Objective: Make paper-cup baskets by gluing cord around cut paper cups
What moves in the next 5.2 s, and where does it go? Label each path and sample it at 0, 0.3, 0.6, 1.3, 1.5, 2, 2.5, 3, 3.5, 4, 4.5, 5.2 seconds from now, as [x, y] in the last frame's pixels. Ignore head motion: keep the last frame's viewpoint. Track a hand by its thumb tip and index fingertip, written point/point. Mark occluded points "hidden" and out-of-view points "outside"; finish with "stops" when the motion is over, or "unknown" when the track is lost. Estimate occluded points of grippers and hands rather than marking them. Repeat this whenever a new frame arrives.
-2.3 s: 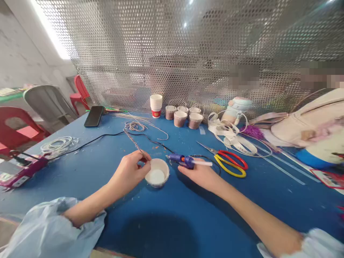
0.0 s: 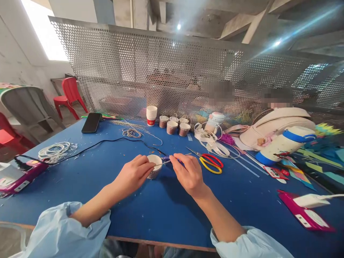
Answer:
short twisted cord piece: [163, 163] [160, 163] [156, 161] [155, 152] [155, 153] [154, 150] [155, 150] [155, 153] [155, 154] [155, 154] [156, 153] [160, 157]
left hand: [152, 167]/[156, 167] [148, 165]/[153, 166] [144, 165]/[150, 164] [144, 153]/[146, 157] [144, 155]/[145, 159] [144, 157]/[145, 159] [147, 157]/[148, 159] [147, 158]/[149, 159] [147, 157]/[149, 160] [147, 157]/[149, 160] [146, 157]/[148, 159] [153, 175]/[148, 156]
right hand: [175, 161]/[168, 158] [176, 162]/[168, 159] [172, 160]/[165, 158] [164, 155]/[164, 157] [165, 160]/[165, 162] [161, 158]/[161, 158] [161, 158]/[160, 158] [161, 160]/[160, 161] [162, 160]/[160, 161] [163, 159]/[161, 162] [166, 159]/[164, 159] [171, 165]/[169, 164]

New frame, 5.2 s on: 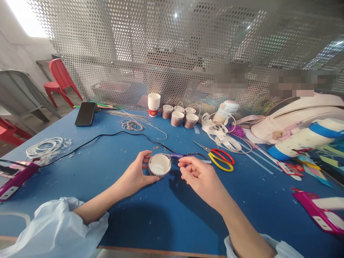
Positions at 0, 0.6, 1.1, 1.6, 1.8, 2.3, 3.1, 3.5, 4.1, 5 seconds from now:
purple hot glue gun: [177, 157] [182, 159] [182, 159] [184, 159] [192, 158] [185, 172] [179, 173] [182, 171] stops
cord-wrapped cut paper cup: [160, 166] [160, 173] [163, 178] stops
short twisted cord piece: [166, 156] [166, 161] [166, 161] [164, 165] [164, 166] [163, 168] [161, 171] [157, 178] [156, 186] [156, 188]
left hand: [159, 177]/[152, 155] [152, 182]/[158, 164] [150, 163]/[158, 156] [156, 159]/[159, 161] [156, 159]/[159, 161] [155, 161]/[157, 162] [154, 162]/[157, 165] [150, 165]/[157, 167] [149, 167]/[156, 169] [150, 169]/[158, 172]
right hand: [181, 168]/[178, 166] [185, 169]/[184, 160] [180, 165]/[183, 167] [182, 165]/[184, 167] [187, 165]/[189, 174] [182, 179]/[186, 183] [181, 180]/[186, 186] [179, 180]/[189, 192] [178, 178]/[186, 188] [177, 176]/[184, 187]

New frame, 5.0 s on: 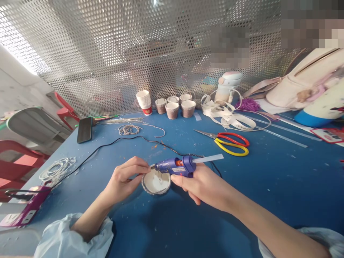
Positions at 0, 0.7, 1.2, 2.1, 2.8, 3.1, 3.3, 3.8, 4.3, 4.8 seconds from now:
short twisted cord piece: [153, 193] [152, 194] [153, 194] [150, 198] [148, 200] [149, 200] [148, 199] [149, 199] [148, 200] [151, 196]
right hand: [172, 177]/[181, 188] [175, 177]/[176, 187] [174, 178]/[169, 183] [175, 179]/[169, 184] [175, 179]/[179, 191] [175, 179]/[176, 188] [175, 180]/[176, 189] [175, 179]/[175, 188] [175, 179]/[180, 190] [177, 179]/[172, 187]

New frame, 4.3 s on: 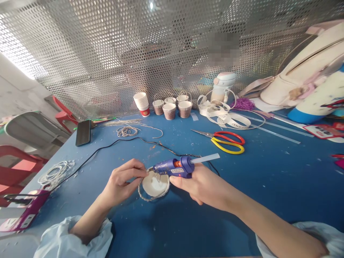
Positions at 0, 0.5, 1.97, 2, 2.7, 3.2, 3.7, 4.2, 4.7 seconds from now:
purple hot glue gun: [175, 167] [178, 167] [173, 176] [173, 176] [183, 157] [178, 159] [178, 160] [178, 151] [166, 153]
short twisted cord piece: [147, 199] [150, 195] [154, 178] [154, 178] [154, 176] [154, 173] [152, 169] [155, 170] [156, 169]
left hand: [141, 174]/[149, 178] [143, 174]/[149, 177] [146, 169]/[149, 171] [146, 169]/[149, 171] [141, 169]/[146, 171] stops
right hand: [172, 178]/[177, 188] [174, 178]/[170, 185] [174, 185]/[180, 193] [174, 185]/[181, 193] [175, 168]/[187, 180] [171, 168]/[171, 172] [172, 167]/[176, 174] [170, 162]/[178, 174] [158, 164]/[164, 168]

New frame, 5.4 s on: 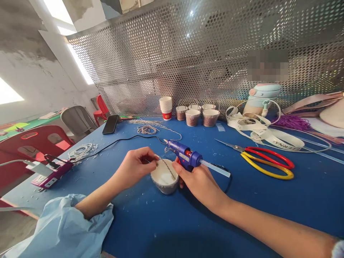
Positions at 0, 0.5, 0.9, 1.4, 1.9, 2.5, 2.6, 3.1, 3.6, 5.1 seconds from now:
purple hot glue gun: [184, 155] [185, 156] [185, 158] [184, 158] [184, 159] [197, 144] [199, 147] [186, 155] [188, 156] [183, 168]
right hand: [173, 161]/[175, 173] [173, 162]/[174, 173] [173, 165]/[175, 174] [172, 166]/[175, 170] [173, 165]/[175, 169] [187, 155]/[195, 170] [189, 161]/[200, 176] [182, 169]/[193, 181] [184, 172]/[200, 187] [178, 178]/[187, 191]

